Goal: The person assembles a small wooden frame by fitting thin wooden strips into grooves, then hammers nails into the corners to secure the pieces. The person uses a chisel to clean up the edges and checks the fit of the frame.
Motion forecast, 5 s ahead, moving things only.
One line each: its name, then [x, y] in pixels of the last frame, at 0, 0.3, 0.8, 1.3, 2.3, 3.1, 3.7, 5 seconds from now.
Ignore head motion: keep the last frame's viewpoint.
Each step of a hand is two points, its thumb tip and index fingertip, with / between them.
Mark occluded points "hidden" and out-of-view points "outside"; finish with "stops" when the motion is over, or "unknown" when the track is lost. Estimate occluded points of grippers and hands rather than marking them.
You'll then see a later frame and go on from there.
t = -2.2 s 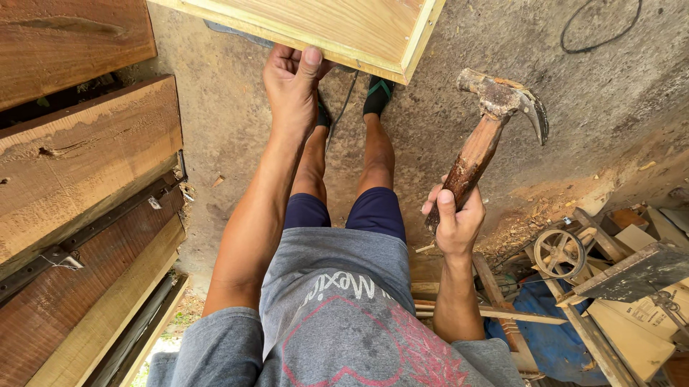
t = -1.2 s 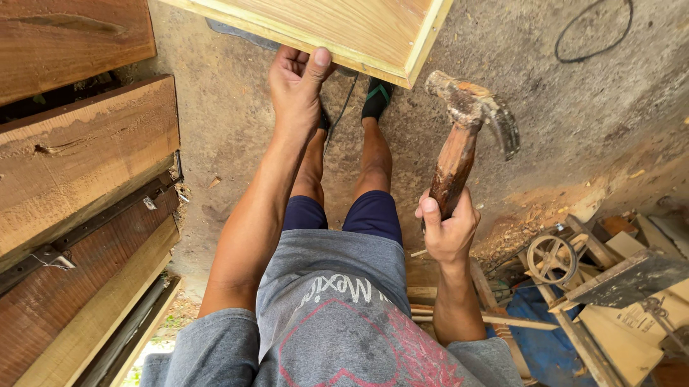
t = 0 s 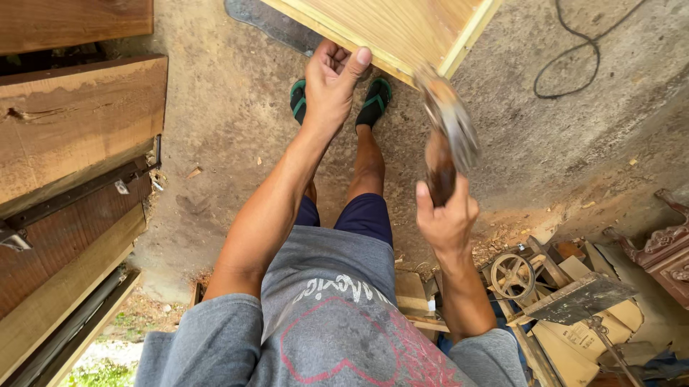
claw hammer with wooden handle: [441, 148] [445, 159] [473, 175] [501, 171] [520, 173] [512, 192] [469, 62] [428, 5]
left hand: [363, 54]/[362, 39] [362, 54]/[363, 36] [366, 63]/[363, 48] [335, 64]/[332, 54] [365, 83]/[377, 63] [409, 152]/[428, 159] [345, 51]/[348, 53] [356, 65]/[354, 55]
right hand: [422, 182]/[445, 162] [420, 180]/[447, 161] [435, 220]/[440, 196] [466, 223]/[462, 205] [484, 240]/[508, 207] [646, 286]/[637, 208] outside outside

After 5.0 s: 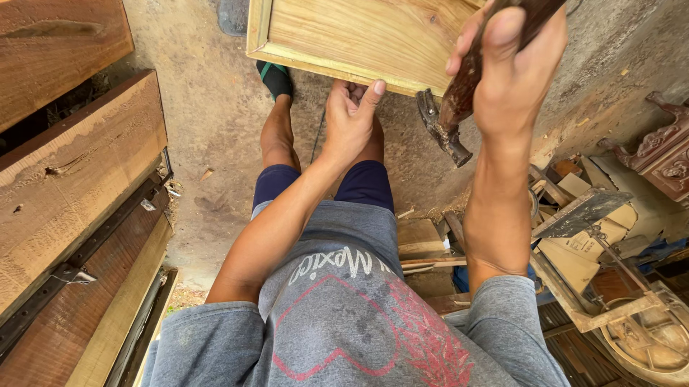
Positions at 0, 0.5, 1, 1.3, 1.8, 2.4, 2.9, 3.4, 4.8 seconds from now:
claw hammer with wooden handle: [469, 81] [452, 98] [511, 90] [498, 97] [491, 95] [484, 88] [460, 96] [525, 137] [488, 151]
right hand: [504, 39]/[493, 12] [434, 85]/[454, 42] [647, 36]/outside [625, 40]/[562, 32] [578, 37]/[547, 25] [545, 45]/[515, 24] [468, 83]/[501, 35] [581, 110]/[583, 80] [473, 198]/[475, 188]

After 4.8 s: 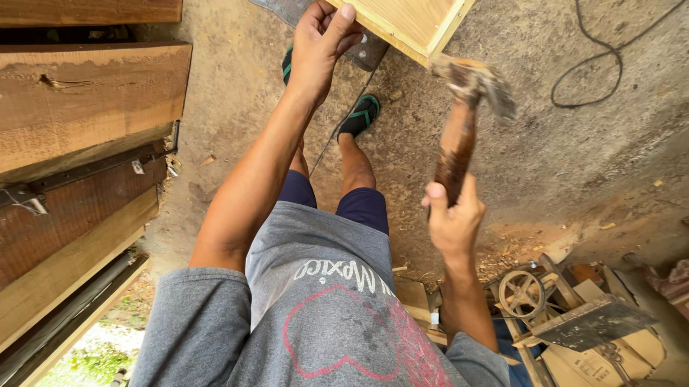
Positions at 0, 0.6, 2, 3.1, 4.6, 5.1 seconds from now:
claw hammer with wooden handle: [460, 131] [426, 103] [458, 199] [374, 342] [383, 369] [403, 340]
left hand: [344, 12]/[351, 8] [351, 14]/[351, 7] [319, 29]/[328, 21] [465, 339]/[467, 335] outside outside
right hand: [433, 183]/[440, 179] [404, 149]/[428, 134] [437, 219]/[441, 226] [364, 336]/[357, 337] [396, 371]/[399, 366] [417, 344]/[421, 339]

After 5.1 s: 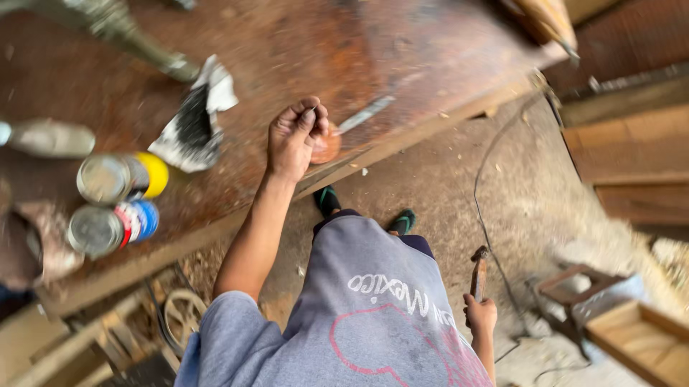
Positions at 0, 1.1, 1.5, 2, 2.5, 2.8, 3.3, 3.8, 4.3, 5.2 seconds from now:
claw hammer with wooden handle: [478, 279] outside outside outside outside outside outside outside outside outside
small metal nail: [313, 109] outside outside outside outside outside outside outside hidden hidden
left hand: [310, 114]/[316, 104] outside outside outside outside outside outside outside outside outside
right hand: [465, 291]/[471, 300] outside outside outside outside outside outside outside outside outside

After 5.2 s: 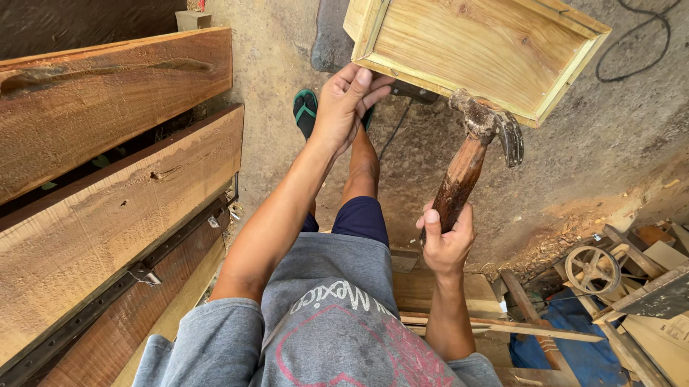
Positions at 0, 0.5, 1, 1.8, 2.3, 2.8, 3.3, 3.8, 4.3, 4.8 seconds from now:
claw hammer with wooden handle: [466, 163] [454, 164] [443, 147] [449, 168] [429, 133] [454, 157] [464, 146] [424, 157] [411, 157] [410, 148]
left hand: [366, 74]/[380, 68] [371, 68]/[382, 67] [373, 67]/[381, 73] [374, 65]/[381, 69] [374, 67]/[382, 71] [361, 74]/[355, 63] [372, 84]/outside [363, 65]/[374, 22] [362, 64]/outside [367, 63]/[375, 21]
right hand: [430, 211]/[435, 206] [426, 211]/[433, 199] [417, 200]/[431, 185] [419, 199]/[437, 179] [412, 181]/[431, 166] [426, 197]/[430, 194] [432, 196]/[437, 195] [386, 201]/[392, 198] [377, 200]/[386, 196] [375, 194]/[388, 186]

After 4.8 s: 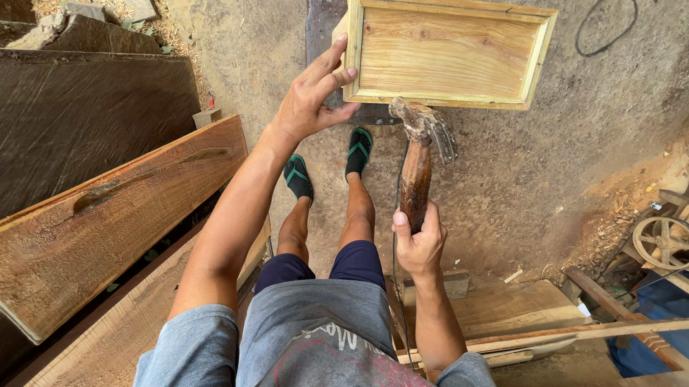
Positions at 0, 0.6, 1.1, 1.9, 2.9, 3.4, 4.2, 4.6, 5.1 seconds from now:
claw hammer with wooden handle: [417, 163] [448, 187] [403, 165] [403, 163] [402, 156] [416, 187] [478, 371] outside outside
left hand: [358, 105]/[354, 71] [353, 113]/[349, 80] [353, 115]/[351, 79] [352, 112]/[348, 79] [349, 107]/[348, 75] [353, 104]/[350, 74] [318, 187]/[300, 170] [429, 247]/[427, 246] [461, 268]/[443, 261]
right hand: [398, 212]/[408, 203] [407, 221]/[419, 211] [391, 210]/[410, 194] [391, 210]/[410, 196] [390, 204]/[405, 196] [397, 221]/[415, 210] [452, 383]/[451, 386] outside outside

